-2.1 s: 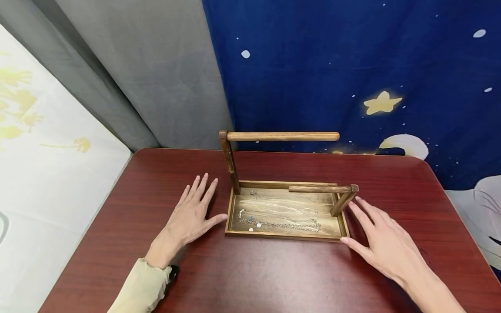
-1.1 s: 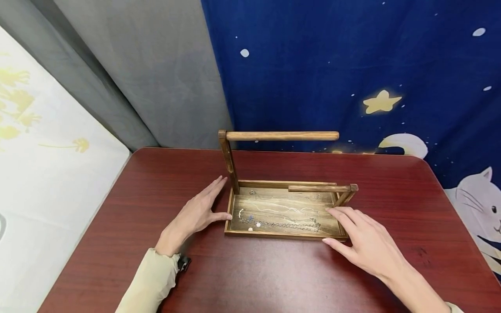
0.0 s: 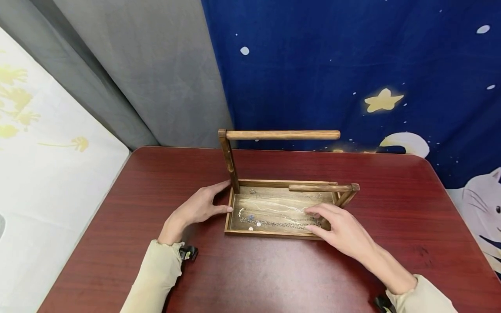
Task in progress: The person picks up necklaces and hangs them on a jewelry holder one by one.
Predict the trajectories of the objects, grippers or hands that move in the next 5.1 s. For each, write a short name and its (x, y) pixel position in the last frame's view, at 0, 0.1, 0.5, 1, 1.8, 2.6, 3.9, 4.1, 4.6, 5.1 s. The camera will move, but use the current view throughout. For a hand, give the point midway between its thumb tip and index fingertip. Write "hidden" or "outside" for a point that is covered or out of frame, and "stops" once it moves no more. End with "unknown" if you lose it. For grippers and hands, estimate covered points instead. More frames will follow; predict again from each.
right hand: (302, 221) (301, 221) (294, 222) (287, 223) (282, 222) (282, 221) (280, 216) stops

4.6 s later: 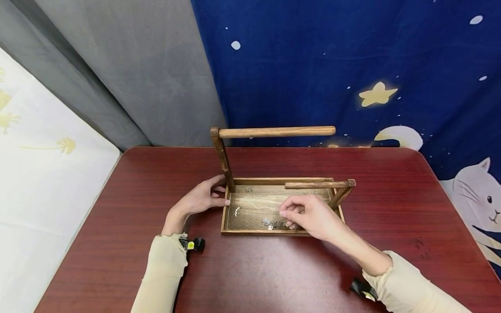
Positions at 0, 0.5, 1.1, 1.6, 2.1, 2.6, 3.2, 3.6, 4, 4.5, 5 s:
thick silver chain necklace with charms: (279, 223) (279, 223) (280, 221) (287, 216) (295, 213) (301, 208) (322, 203) (338, 199) (355, 198) (364, 192) (369, 181)
right hand: (276, 216) (277, 214) (279, 212) (288, 206) (299, 196) (312, 193) (334, 187) (352, 181) (365, 174) (383, 167) (390, 152)

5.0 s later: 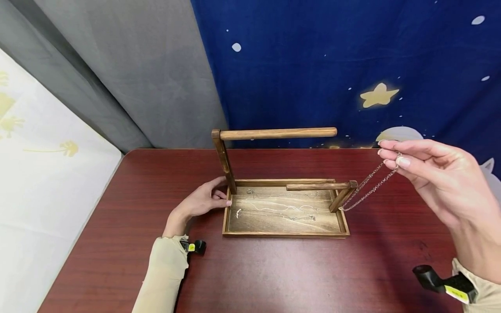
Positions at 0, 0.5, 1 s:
thick silver chain necklace with charms: (371, 183) (368, 173) (362, 158)
right hand: (392, 153) (384, 142) (376, 126)

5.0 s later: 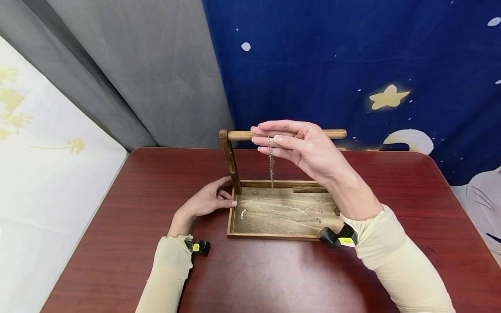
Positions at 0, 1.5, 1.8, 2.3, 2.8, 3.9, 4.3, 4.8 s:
thick silver chain necklace with charms: (272, 163) (256, 164) stops
right hand: (261, 131) (262, 135) (267, 140) (276, 145) (288, 149) (313, 166) (317, 173) (318, 185)

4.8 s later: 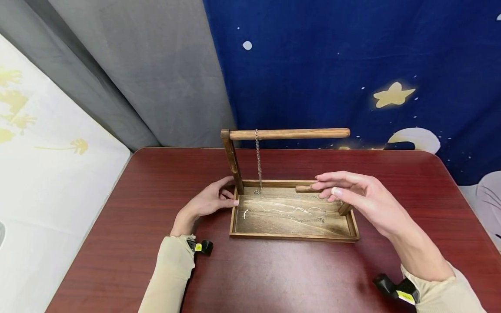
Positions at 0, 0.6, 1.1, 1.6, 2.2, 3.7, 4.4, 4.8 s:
right hand: (320, 185) (320, 197) (314, 205) (310, 208) (304, 207) (293, 216) (289, 217) (288, 218)

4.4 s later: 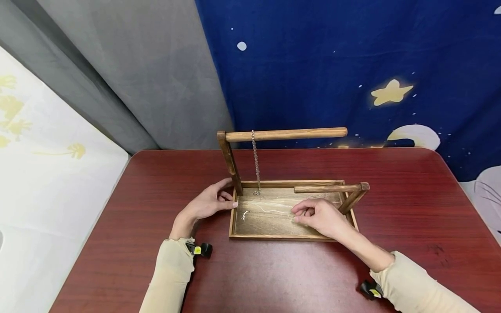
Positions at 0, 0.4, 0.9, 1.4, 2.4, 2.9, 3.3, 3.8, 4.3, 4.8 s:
thin necklace with curved white pendant: (280, 216) (280, 216) (280, 216) (280, 216) (281, 218) (285, 217) (288, 216) (292, 216) (300, 221) (306, 223)
right hand: (289, 218) (288, 218) (287, 219) (287, 220) (288, 222) (290, 218) (290, 217) (292, 215) (296, 217) (300, 214)

